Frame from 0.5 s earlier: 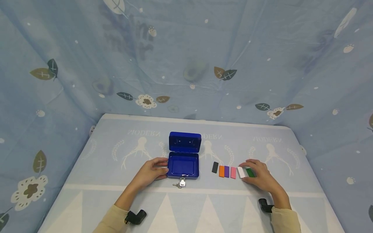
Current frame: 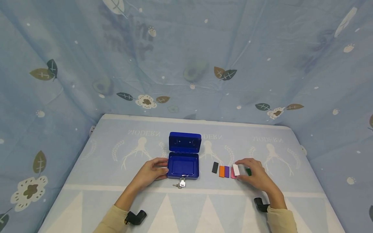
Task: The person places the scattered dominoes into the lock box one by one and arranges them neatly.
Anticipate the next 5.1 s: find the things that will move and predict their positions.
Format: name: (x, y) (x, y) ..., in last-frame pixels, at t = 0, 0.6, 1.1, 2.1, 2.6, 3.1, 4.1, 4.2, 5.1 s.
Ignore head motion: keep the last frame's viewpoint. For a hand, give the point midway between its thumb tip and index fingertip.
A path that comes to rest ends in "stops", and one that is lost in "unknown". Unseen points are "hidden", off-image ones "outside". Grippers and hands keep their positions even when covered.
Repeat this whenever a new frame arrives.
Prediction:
white domino: (236, 170) (226, 167) (217, 165) (198, 162) (187, 161) (175, 161) (171, 166) stops
right hand: (235, 171) (225, 169) (216, 167) (196, 164) (185, 162) (174, 163) (169, 167) (169, 167) (180, 165)

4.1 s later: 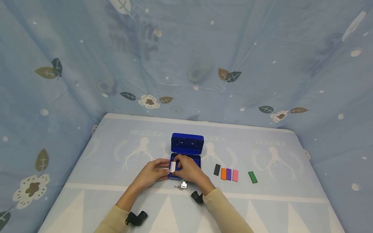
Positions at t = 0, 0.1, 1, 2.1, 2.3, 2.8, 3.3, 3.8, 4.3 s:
right hand: (171, 168) (171, 168) (182, 166) (210, 171) (214, 172) (225, 174) (234, 173) (236, 175) (235, 177)

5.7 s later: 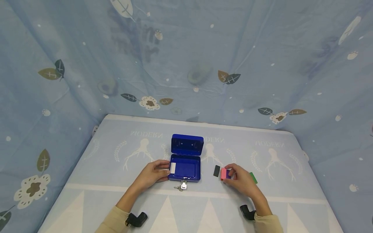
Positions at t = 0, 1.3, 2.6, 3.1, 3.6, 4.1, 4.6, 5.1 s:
pink domino: (224, 173) (198, 164) (177, 168) stops
right hand: (223, 175) (197, 166) (177, 170) (177, 170) (177, 169) (182, 165) (194, 166) (207, 170)

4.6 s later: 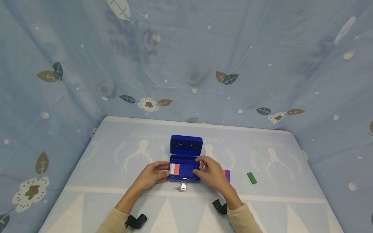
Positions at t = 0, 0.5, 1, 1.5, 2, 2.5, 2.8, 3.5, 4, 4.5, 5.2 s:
purple domino: (228, 175) (228, 175) (228, 175) (228, 175) (228, 175) (228, 176) (228, 175) (228, 175) (225, 173) (218, 171) (208, 169)
right hand: (193, 167) (206, 170) (218, 173) (225, 175) (228, 176) (228, 177) (228, 177) (228, 176) (224, 175) (217, 173) (208, 171)

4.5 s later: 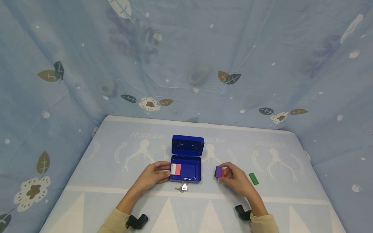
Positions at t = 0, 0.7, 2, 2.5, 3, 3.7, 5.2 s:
purple domino: (219, 172) (210, 170) (187, 167) (183, 169) stops
right hand: (218, 174) (209, 172) (186, 168) (183, 171) (182, 170) (186, 170) (209, 172)

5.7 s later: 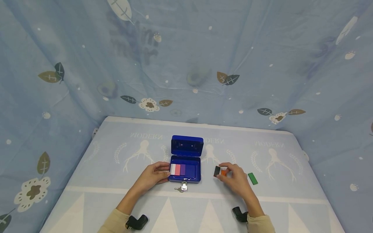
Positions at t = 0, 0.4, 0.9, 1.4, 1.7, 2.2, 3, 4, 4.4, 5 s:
black domino: (217, 171) (217, 171) (217, 171) (217, 171) (217, 171) (214, 170) (202, 168) (189, 168) stops
right hand: (217, 172) (218, 172) (217, 173) (217, 174) (217, 173) (215, 171) (202, 170) (189, 170) stops

